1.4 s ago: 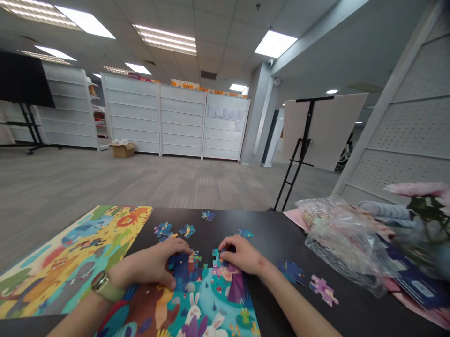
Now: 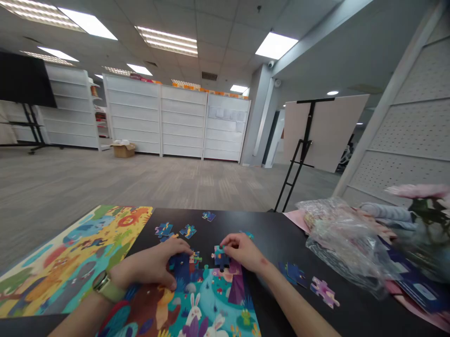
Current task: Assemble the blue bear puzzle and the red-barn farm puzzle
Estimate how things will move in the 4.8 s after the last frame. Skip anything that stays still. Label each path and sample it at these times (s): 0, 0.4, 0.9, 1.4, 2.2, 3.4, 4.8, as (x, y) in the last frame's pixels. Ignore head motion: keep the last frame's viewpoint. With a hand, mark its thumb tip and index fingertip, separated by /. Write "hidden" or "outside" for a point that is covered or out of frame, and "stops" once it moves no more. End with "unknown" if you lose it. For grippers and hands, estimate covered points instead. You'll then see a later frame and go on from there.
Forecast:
teal and blue puzzle piece with pink tab: (220, 256) (223, 242) (225, 247) (226, 246) (223, 257) (259, 251) (259, 251)
pink puzzle piece: (324, 291) (324, 291) (324, 291) (324, 291) (324, 291) (326, 291) (220, 263)
right hand: (224, 251)/(220, 250) (224, 243)/(229, 239) (224, 245)/(229, 241) (227, 245)/(226, 239) (226, 253)/(224, 250) (332, 302)/(327, 283) (227, 257)/(223, 255)

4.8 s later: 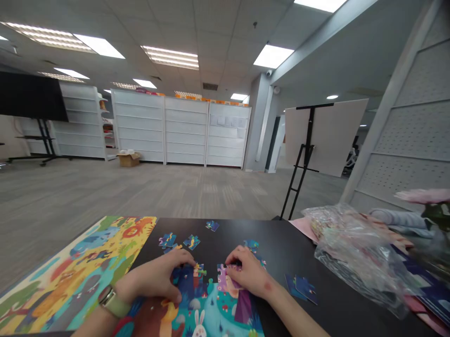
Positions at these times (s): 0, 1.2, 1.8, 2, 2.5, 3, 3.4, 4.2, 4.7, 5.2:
teal and blue puzzle piece with pink tab: (260, 259) (260, 259) (260, 259) (268, 263) (227, 263) (213, 277) (215, 270) stops
left hand: (178, 304)/(197, 268) (168, 243)/(173, 231) (170, 239)/(160, 237) (169, 238)/(161, 238) (189, 260)/(193, 251) (208, 270)/(212, 263) (209, 273)/(212, 261) (206, 279)/(211, 278) (181, 244)/(186, 243) (169, 244)/(173, 238)
right hand: (232, 269)/(227, 267) (263, 245)/(252, 239) (267, 246)/(262, 241) (268, 271)/(264, 256) (230, 257)/(231, 254) (209, 263)/(209, 260) (221, 261)/(216, 257) (221, 273)/(216, 267) (238, 252)/(228, 255) unknown

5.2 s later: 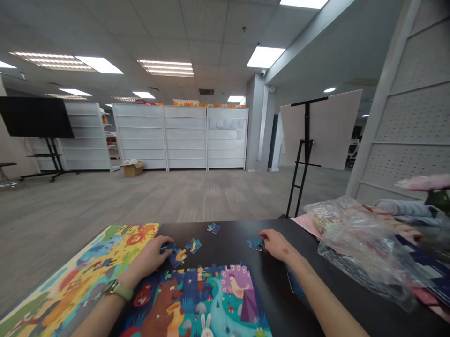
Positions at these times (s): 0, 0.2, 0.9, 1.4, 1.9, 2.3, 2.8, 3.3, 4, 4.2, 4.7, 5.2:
blue puzzle piece with teal patch: (255, 244) (253, 243) (252, 243) (250, 247) (220, 244) (184, 235) (169, 249) (171, 251) (171, 246) (170, 252) (175, 256) (183, 257)
left hand: (170, 249)/(174, 243) (174, 250)/(178, 244) (173, 258)/(176, 241) (182, 259)/(184, 246) (201, 261)/(202, 250) (183, 235)/(182, 229) (171, 245)/(167, 244) (170, 251)/(173, 242) (172, 253)/(175, 241) (175, 251)/(174, 246) (177, 255)/(180, 246) (178, 262)/(184, 246)

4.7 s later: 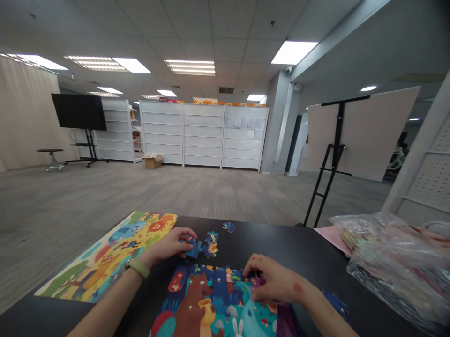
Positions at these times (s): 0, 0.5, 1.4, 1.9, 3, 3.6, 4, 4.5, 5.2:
blue puzzle piece with teal patch: (194, 249) (202, 251) (199, 255) (200, 257) (204, 257) (196, 241) (158, 261) stops
dark blue puzzle piece with green marks: (336, 301) (336, 301) (336, 301) (336, 301) (336, 301) (338, 304) (324, 301) (256, 263) (206, 257)
left hand: (195, 248)/(197, 240) (196, 255)/(202, 241) (197, 248)/(204, 248) (198, 252)/(203, 250) (201, 251)/(206, 246) (195, 238)/(199, 233) (163, 245)/(170, 241) (181, 251)/(189, 244) (205, 251)/(209, 248)
right hand: (257, 303)/(246, 281) (258, 302)/(246, 281) (258, 303)/(246, 281) (257, 302)/(246, 280) (301, 245)/(290, 234) (348, 322)/(332, 293) (339, 320)/(313, 285) (262, 265)/(258, 258) (211, 253)/(211, 249)

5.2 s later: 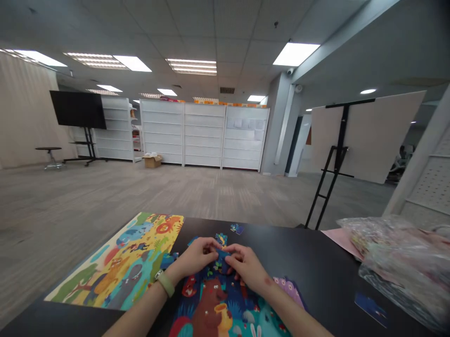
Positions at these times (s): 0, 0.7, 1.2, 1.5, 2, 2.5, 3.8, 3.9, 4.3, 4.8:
dark blue puzzle piece with green marks: (221, 261) (200, 257) (200, 258) (200, 252) (201, 256) (195, 247) (199, 260) stops
left hand: (217, 255)/(221, 252) (195, 253)/(198, 251) (195, 253)/(197, 251) (197, 247)/(196, 246) (200, 262)/(198, 258) (195, 246)/(199, 241) (196, 258)/(198, 253) (196, 258)/(198, 254) (193, 264)/(198, 253) (192, 256)/(198, 252)
right hand: (223, 257)/(222, 252) (227, 262)/(223, 255) (226, 262)/(223, 257) (227, 263)/(223, 258) (220, 291)/(211, 280) stops

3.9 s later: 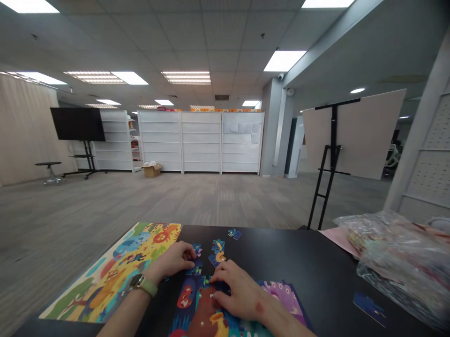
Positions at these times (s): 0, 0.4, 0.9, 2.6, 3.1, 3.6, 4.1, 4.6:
dark blue puzzle piece with green marks: (195, 268) (195, 267) (194, 267) (194, 250) (193, 247) hidden hidden hidden
dark navy corner puzzle piece: (370, 308) (370, 308) (370, 308) (370, 308) (375, 313) (311, 274) (194, 270) (198, 268)
left hand: (193, 266)/(195, 261) (190, 272)/(195, 260) (189, 264)/(195, 260) (203, 256)/(199, 255) (197, 248)/(198, 245) (187, 283)/(194, 273) (191, 268)/(198, 263) (193, 268)/(198, 263)
right hand: (218, 298)/(209, 286) (217, 298)/(209, 286) (217, 298)/(209, 286) (215, 296)/(210, 280) (374, 318)/(354, 294) (306, 271)/(306, 274) (199, 265)/(198, 262) (201, 258)/(197, 252)

